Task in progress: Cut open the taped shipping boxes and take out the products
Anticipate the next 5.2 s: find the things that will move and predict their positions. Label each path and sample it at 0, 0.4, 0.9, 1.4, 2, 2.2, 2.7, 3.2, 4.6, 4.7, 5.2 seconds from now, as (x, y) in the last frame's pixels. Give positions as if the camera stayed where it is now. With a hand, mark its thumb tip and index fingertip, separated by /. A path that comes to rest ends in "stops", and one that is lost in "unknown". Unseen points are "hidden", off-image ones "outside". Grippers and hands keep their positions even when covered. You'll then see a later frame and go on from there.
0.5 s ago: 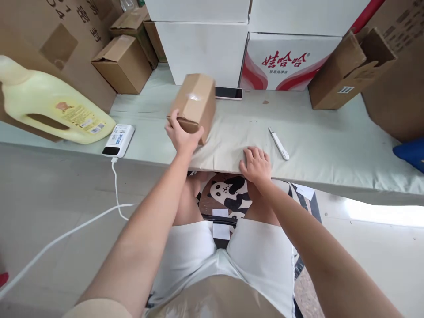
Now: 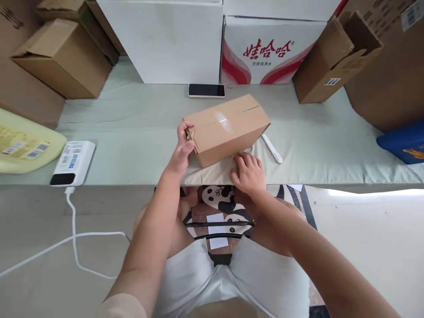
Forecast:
brown shipping box taped across the middle: (227, 129) (226, 126) (224, 147) (217, 142) (226, 145) (226, 145) (227, 145) (228, 144) (226, 145) (226, 145) (235, 146)
white utility knife: (272, 148) (272, 148) (311, 138) (299, 136) (272, 133) (275, 134) (278, 135) (278, 132) (279, 126) (283, 126) (307, 138)
left hand: (197, 144)/(192, 125) (200, 138)/(197, 124) (203, 145)/(209, 131) (201, 148)/(205, 141) (204, 150)/(203, 141) (205, 149)/(203, 142) (205, 150)/(204, 143) (204, 150)/(202, 142) (203, 150)/(203, 143) (204, 150)/(204, 143) (204, 150)/(197, 132)
right hand: (232, 168)/(234, 159) (272, 149)/(274, 143) (309, 144)/(312, 129) unknown

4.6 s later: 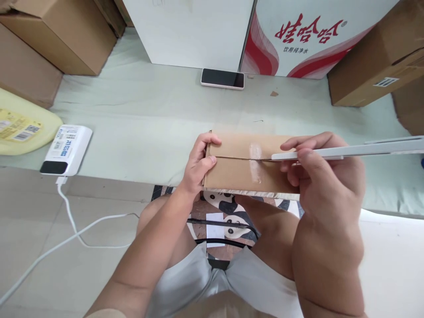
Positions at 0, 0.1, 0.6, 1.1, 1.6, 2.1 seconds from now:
brown shipping box taped across the middle: (254, 163) (254, 162) (258, 160) (258, 154) (251, 144) (258, 146)
white utility knife: (351, 151) (358, 151) (387, 174) (401, 188) (301, 154) hidden
white and teal lint remover box: hidden hidden (250, 154) (262, 155) (256, 142) (257, 144)
left hand: (217, 158)/(217, 148) (217, 158)/(218, 147) (218, 160)/(211, 133) (228, 175)/(213, 157) (228, 171)/(218, 159) (231, 178)/(229, 160)
right hand: (297, 145)/(298, 158) (309, 144)/(314, 157) (365, 161)/(367, 170) (389, 168)/(389, 167) (290, 154)/(298, 144) (323, 143)/(315, 131)

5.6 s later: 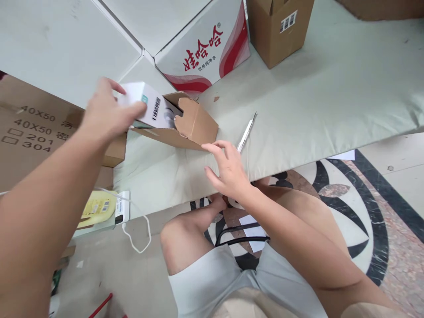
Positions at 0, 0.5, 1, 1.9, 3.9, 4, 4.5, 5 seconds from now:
brown shipping box taped across the middle: (182, 125) (182, 125) (182, 125) (182, 125) (182, 125) (182, 125) (182, 120) (283, 48)
white and teal lint remover box: (150, 108) (145, 217) (170, 217) (35, 189) (240, 38) stops
left hand: (141, 113)/(121, 94) (89, 211)/(109, 177) (142, 212)/(135, 182) (45, 295)/(58, 213) (198, 174)/(198, 164) stops
right hand: (209, 165)/(201, 148) (203, 179)/(194, 161) (182, 244)/(195, 188) outside/(24, 224) (251, 59)/(256, 58) (229, 78)/(234, 78) (203, 124)/(205, 125) (326, 60)/(326, 48)

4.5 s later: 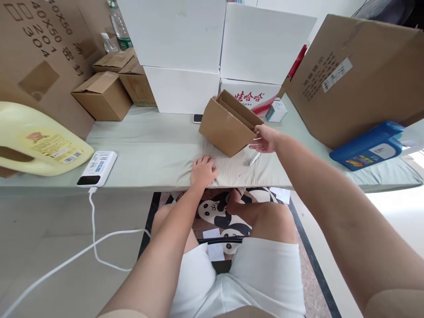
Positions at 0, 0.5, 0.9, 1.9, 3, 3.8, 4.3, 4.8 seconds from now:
brown shipping box taped across the middle: (229, 125) (294, 124) (292, 117) (289, 111) stops
brown shipping box taped near one end: (103, 96) (103, 96) (103, 96) (103, 96) hidden (218, 145) (218, 146) (216, 151)
white utility knife: (255, 157) (255, 157) (255, 157) (255, 157) (255, 157) (255, 157) (266, 158) (259, 153)
left hand: (215, 167)/(216, 161) (216, 167)/(215, 161) (215, 167)/(215, 161) (171, 134)/(170, 132) unknown
right hand: (251, 133)/(252, 135) (312, 138)/(315, 134) (307, 125)/(310, 123) (218, 174)/(217, 168) (216, 174)/(216, 169) (218, 176)/(217, 174) (259, 157)/(260, 161) (259, 156)/(259, 154)

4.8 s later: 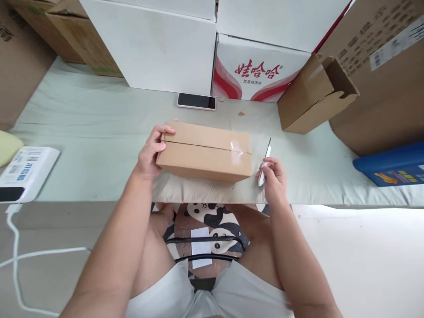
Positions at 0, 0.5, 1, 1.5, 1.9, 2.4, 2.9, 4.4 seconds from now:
brown shipping box taped near one end: (205, 152) (211, 157) (218, 159) (220, 159) stops
white utility knife: (265, 163) (278, 153) (312, 163) (304, 168) (297, 165) (305, 169) (316, 166) (304, 184)
left hand: (168, 147)/(171, 134) (178, 148)/(174, 139) (179, 154)/(175, 143) (179, 154)/(175, 143) (181, 153)/(175, 143) (180, 152)/(176, 142) (177, 154)/(176, 142) (179, 156)/(171, 139)
right hand: (265, 166)/(264, 161) (277, 151)/(278, 149) (302, 145)/(293, 162) (287, 159)/(286, 167) (279, 154)/(279, 167) (288, 163)/(286, 171) (328, 161)/(309, 162) (274, 160)/(269, 173)

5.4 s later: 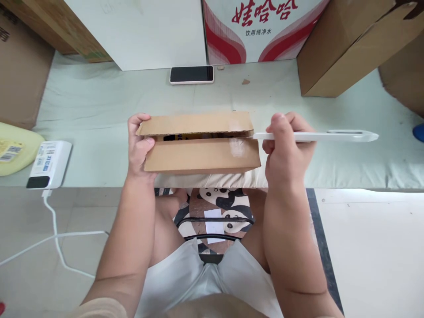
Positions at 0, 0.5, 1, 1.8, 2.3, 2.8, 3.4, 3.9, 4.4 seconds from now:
brown shipping box taped near one end: (201, 142) (200, 143) (208, 148) (193, 153) (201, 152) (217, 151) (212, 145) (231, 131) (207, 106)
white utility knife: (313, 136) (270, 121) (249, 113) (249, 113) (249, 113) (249, 113) (249, 113) (249, 113) hidden
yellow water bottle product box: (192, 137) (194, 134) (194, 140) (197, 160) (213, 157) (213, 148) (213, 137) (180, 72) (8, 89)
left hand: (157, 140)/(145, 119) (129, 136)/(132, 115) (144, 152)/(146, 146) (114, 149)/(145, 153) (196, 159)/(172, 164) unknown

